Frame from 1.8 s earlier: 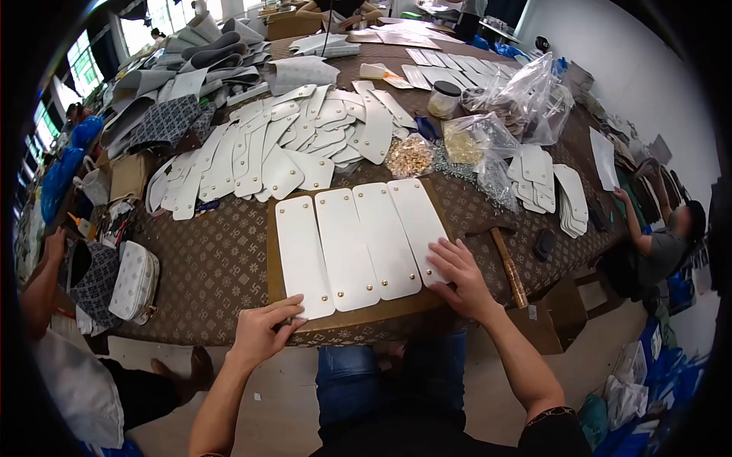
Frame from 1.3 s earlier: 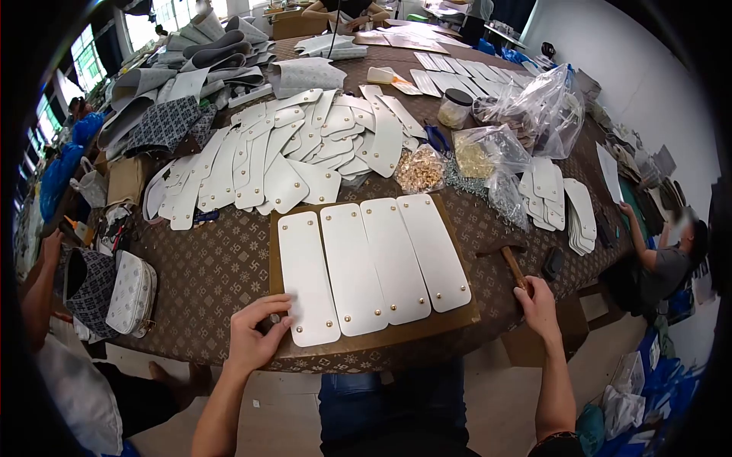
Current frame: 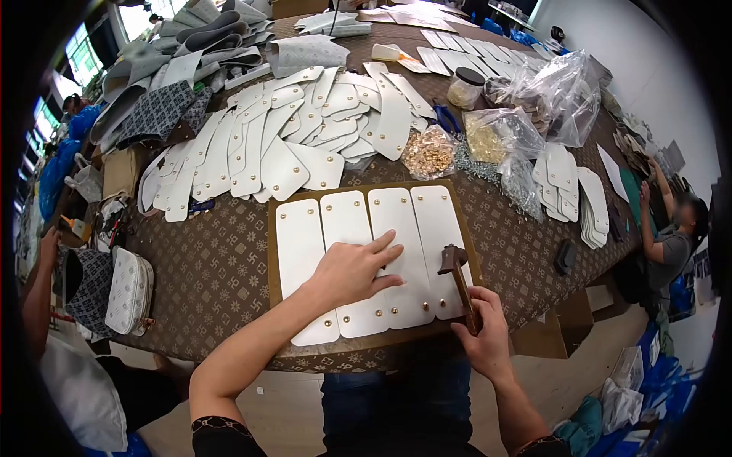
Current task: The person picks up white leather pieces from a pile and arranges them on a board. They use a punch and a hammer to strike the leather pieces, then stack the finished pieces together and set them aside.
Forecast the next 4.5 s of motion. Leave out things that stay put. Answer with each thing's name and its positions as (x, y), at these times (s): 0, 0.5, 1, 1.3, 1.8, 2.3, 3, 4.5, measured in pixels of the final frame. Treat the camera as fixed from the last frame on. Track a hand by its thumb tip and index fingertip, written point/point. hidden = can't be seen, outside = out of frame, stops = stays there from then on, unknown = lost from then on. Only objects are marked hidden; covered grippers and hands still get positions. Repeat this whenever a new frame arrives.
wooden-handled hammer: (460, 281) (430, 251) (341, 242) (337, 232) (246, 158) (312, 177) (379, 96) (413, 212)
metal punch: hidden (264, 193) (270, 200) (276, 200) (277, 198) (278, 198) (306, 191) (354, 181)
left hand: (401, 282)/(394, 250) (271, 198)/(271, 179) (270, 196)/(274, 186) (279, 205)/(283, 195) (280, 207)/(284, 199) (281, 209)/(285, 201) (308, 200)/(313, 196) (356, 190)/(361, 186)
right hand: (456, 327)/(467, 305) (423, 315)/(425, 302) (341, 298)/(347, 290) (343, 288)/(345, 281) (286, 208)/(300, 217) (324, 229)/(338, 237) (347, 179)/(354, 187) (406, 255)/(411, 268)

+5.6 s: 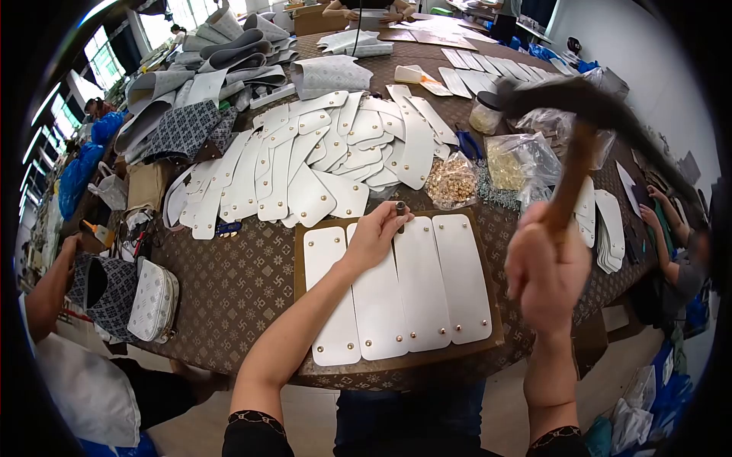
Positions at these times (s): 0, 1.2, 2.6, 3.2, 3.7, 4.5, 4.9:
wooden-handled hammer: (579, 149) (447, 228) (527, 227) (541, 238) (387, 312) hidden (407, 327)
metal punch: (400, 211) hidden (472, 208) (468, 208) (307, 331) (310, 341) (313, 340)
left hand: (404, 218)/(404, 216) (427, 212)/(430, 204) (475, 213)/(469, 213) (470, 211)/(464, 212) (307, 335)/(310, 323) (312, 350)/(315, 340) (315, 348)/(318, 336)
right hand: (528, 218)/(518, 229) (453, 263)/(466, 268) (524, 267)/(520, 279) (521, 277)/(516, 290) (384, 363)/(381, 362) outside (398, 379)/(400, 385)

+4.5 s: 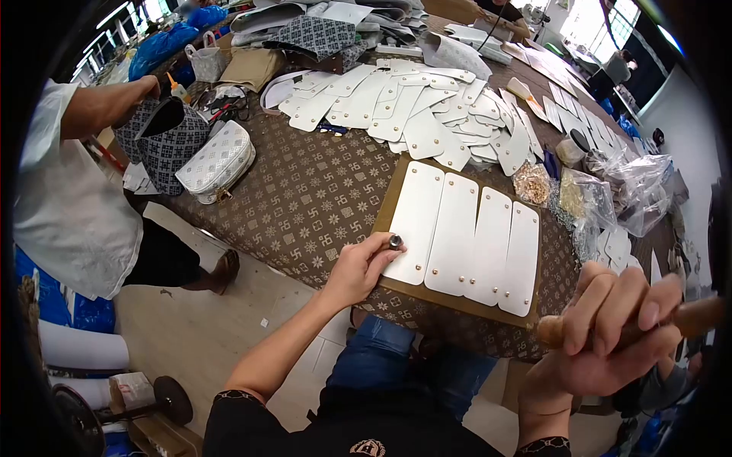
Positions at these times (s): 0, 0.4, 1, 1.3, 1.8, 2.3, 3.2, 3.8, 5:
wooden-handled hammer: (686, 320) (510, 244) (579, 257) (541, 266) (660, 339) (498, 249) (516, 269) (564, 283) (556, 289)
metal punch: (395, 243) (397, 243) (430, 254) (434, 253) (448, 259) (444, 257) (475, 264) (478, 265) (518, 275)
left hand: (393, 252)/(399, 245) (396, 251)/(403, 242) (424, 262)/(432, 254) (435, 264)/(441, 254) (442, 268)/(448, 258) (441, 268)/(447, 257) (471, 273)/(476, 265) (474, 274)/(479, 263) (516, 281)/(521, 270)
right hand: (645, 307)/(614, 317) (483, 290)/(477, 302) (500, 316)/(504, 315) (513, 314)/(505, 319) (583, 345)/(561, 335) (484, 284)/(506, 287) (507, 307)/(513, 307) (537, 325)/(533, 329) (534, 316)/(536, 322)

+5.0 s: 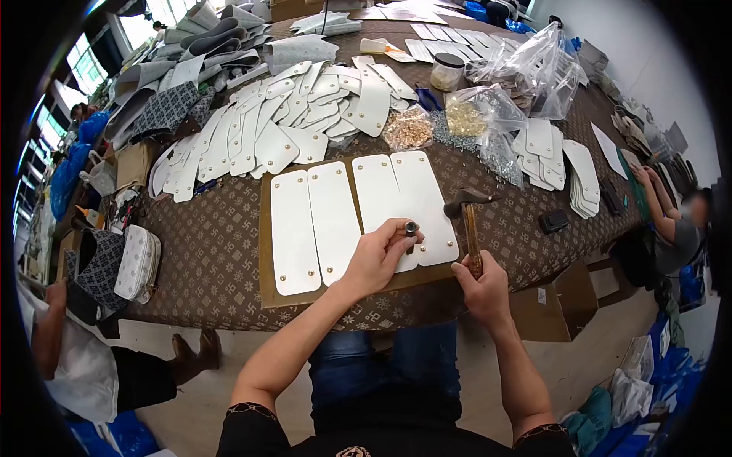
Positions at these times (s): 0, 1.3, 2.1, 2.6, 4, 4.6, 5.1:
wooden-handled hammer: (470, 224) (675, 280) (577, 210) (531, 211) (338, 183) (280, 159) (331, 151)
metal punch: (411, 233) (428, 232) (459, 225) (457, 226) (269, 167) (269, 169) (296, 164)
left hand: (411, 240)/(412, 226) (424, 241)/(430, 230) (457, 234)/(460, 223) (457, 236)/(460, 226) (270, 172)/(272, 164) (270, 173)/(270, 165) (295, 169)/(299, 164)
right hand: (458, 263)/(465, 267) (655, 298)/(630, 283) (556, 271)/(548, 273) (509, 264)/(505, 271) (330, 215)/(332, 222) (291, 185)/(304, 186) (333, 188)/(343, 202)

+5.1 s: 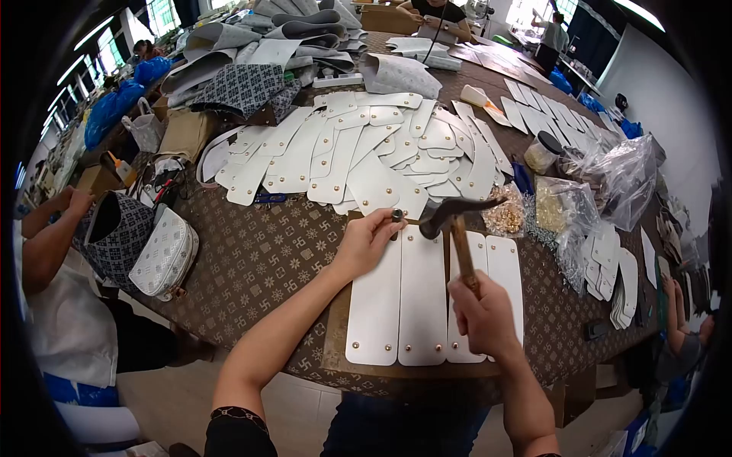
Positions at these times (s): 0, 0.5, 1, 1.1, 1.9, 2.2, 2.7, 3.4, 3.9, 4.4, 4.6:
wooden-handled hammer: (460, 236) (481, 221) (643, 202) (445, 211) (666, 200) (521, 225) (641, 200) (559, 234) (680, 236) (570, 255) (567, 250)
metal punch: (396, 219) (396, 217) (417, 220) (416, 223) (445, 223) (445, 222) (466, 224) (479, 223) (491, 230) (503, 228) (503, 232)
left hand: (394, 226)/(398, 220) (396, 223)/(401, 218) (415, 226)/(418, 221) (416, 228)/(418, 219) (443, 230)/(446, 226) (446, 228)/(448, 221) (469, 229)/(469, 220) (478, 227)/(482, 221) (489, 233)/(491, 229) (504, 231)/(505, 225) (502, 235)/(504, 231)
right hand: (453, 281)/(455, 295) (464, 267)/(465, 283) (533, 240)/(520, 248) (462, 251)/(469, 262) (584, 249)/(567, 252) (506, 269)/(504, 282) (608, 252)/(590, 254) (543, 274)/(536, 289) (636, 266)/(617, 260) (556, 288)/(548, 302) (561, 289)/(554, 302)

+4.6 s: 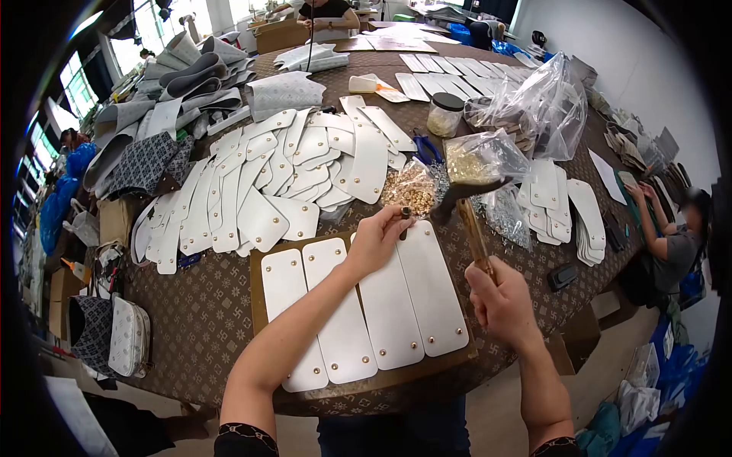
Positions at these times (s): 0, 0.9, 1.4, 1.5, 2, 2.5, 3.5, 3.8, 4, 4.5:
wooden-handled hammer: (469, 219) (490, 233) (658, 175) (453, 213) (487, 269) (346, 351) (369, 343) (358, 359) outside (397, 347)
metal punch: (405, 218) (435, 213) (434, 214) (431, 223) (370, 216) (268, 369) (282, 368) (306, 361) (306, 363) (323, 358)
left hand: (403, 222)/(406, 217) (436, 216)/(434, 217) (433, 219)/(432, 216) (435, 216)/(434, 210) (369, 220)/(372, 213) (267, 375)/(264, 360) (287, 376)/(285, 361) (309, 371)/(307, 357) (308, 372)/(310, 360) (326, 368)/(327, 354)
right hand: (474, 267)/(474, 281) (482, 275)/(480, 291) (598, 224)/(568, 213) (468, 244)/(475, 256) (473, 317)/(468, 328) (358, 397)/(366, 398) (375, 396)/(383, 397) (377, 422)/(385, 422) outside (400, 403)/(407, 404)

